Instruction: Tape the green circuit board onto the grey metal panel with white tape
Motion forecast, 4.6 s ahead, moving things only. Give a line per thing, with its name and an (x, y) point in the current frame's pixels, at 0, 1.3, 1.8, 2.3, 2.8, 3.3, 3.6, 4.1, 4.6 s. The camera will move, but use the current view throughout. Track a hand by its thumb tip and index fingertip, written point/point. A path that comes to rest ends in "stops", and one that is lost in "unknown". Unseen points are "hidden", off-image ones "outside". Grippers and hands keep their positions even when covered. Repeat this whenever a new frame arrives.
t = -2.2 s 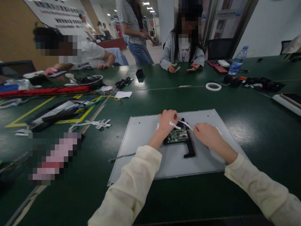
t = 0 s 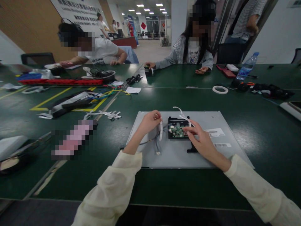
white tape strip: (179, 110) (177, 110) (183, 107) (187, 127) (194, 139) (195, 140) stops
white tape strip: (161, 130) (161, 133) (162, 136) (161, 134) (160, 132) stops
left hand: (163, 120)/(161, 119) (160, 128)/(162, 120) (163, 135)/(160, 131) (165, 124)/(161, 121) (189, 136)/(188, 137) (188, 140)/(191, 137) (188, 141)/(190, 138) (189, 142)/(187, 138) (183, 144)/(184, 142)
right hand: (189, 134)/(188, 121) (188, 136)/(187, 120) (191, 132)/(191, 118) (197, 127)/(198, 130) (200, 137)/(202, 143) (200, 137)/(204, 140) (198, 138)/(203, 140) (200, 138)/(206, 141) (206, 136)/(209, 140)

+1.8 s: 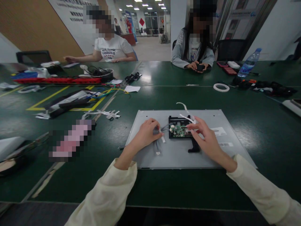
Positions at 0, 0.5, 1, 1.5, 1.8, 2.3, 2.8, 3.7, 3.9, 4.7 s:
green circuit board in black bracket: (180, 129) (180, 129) (180, 129) (180, 129) (180, 129) (180, 129) (180, 129) (181, 130) (181, 129) (188, 131)
grey metal panel: (184, 139) (184, 139) (184, 139) (184, 139) (184, 139) (184, 139) (184, 139) (182, 139) (182, 138) (191, 142)
white tape strip: (187, 118) (187, 118) (187, 118) (187, 118) (187, 118) (187, 118) (187, 118) (187, 118) (187, 118) (197, 121)
white tape strip: (183, 106) (188, 126) (195, 138) (196, 140) (195, 140) (195, 140) (196, 141) hidden hidden hidden
white tape strip: (162, 136) (161, 134) (161, 131) (161, 131) (161, 131) (161, 131) (161, 131) (161, 131) (161, 131) (166, 130)
left hand: (163, 134)/(160, 130) (165, 123)/(161, 120) (190, 136)/(190, 137) (189, 140)/(192, 137) (190, 141)/(191, 137) (190, 142)/(188, 138) (184, 144)/(185, 142) (191, 144)/(191, 143) stops
right hand: (193, 132)/(192, 117) (198, 127)/(199, 130) (201, 136)/(203, 143) (201, 136)/(206, 140) (199, 138)/(204, 139) (201, 138)/(207, 141) (208, 135)/(210, 140) (192, 152)/(183, 134) (191, 153)/(182, 135) (203, 177)/(190, 146)

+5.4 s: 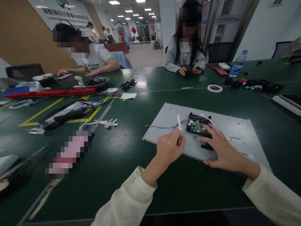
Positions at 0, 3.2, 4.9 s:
green circuit board in black bracket: (198, 126) (250, 116) hidden
grey metal panel: (203, 136) (249, 123) (247, 123)
white tape strip: (179, 122) (233, 107) (237, 106)
left hand: (181, 137)/(180, 140) (189, 151)/(188, 151) (188, 150)/(188, 150)
right hand: (206, 162)/(200, 141) (251, 121)/(263, 115) unknown

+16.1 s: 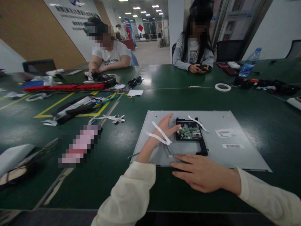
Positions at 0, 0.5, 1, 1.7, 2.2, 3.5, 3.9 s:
white tape strip: (157, 137) (152, 139) (156, 140) (156, 140) (156, 140) (176, 136) (177, 137)
white tape strip: (161, 132) (158, 136) (162, 136) (163, 136) (163, 137) (181, 132) (181, 132)
left hand: (179, 126)/(174, 114) (177, 149)/(177, 119) (179, 144)/(182, 117) (180, 145)/(182, 118) (180, 145)/(182, 118) (191, 126)/(196, 120) (191, 126)/(195, 119)
right hand: (190, 185)/(173, 175) (188, 191)/(172, 181) (188, 200)/(171, 186) (187, 198)/(171, 187) (210, 128)/(205, 125) (213, 132)/(209, 132) (213, 129)/(207, 127)

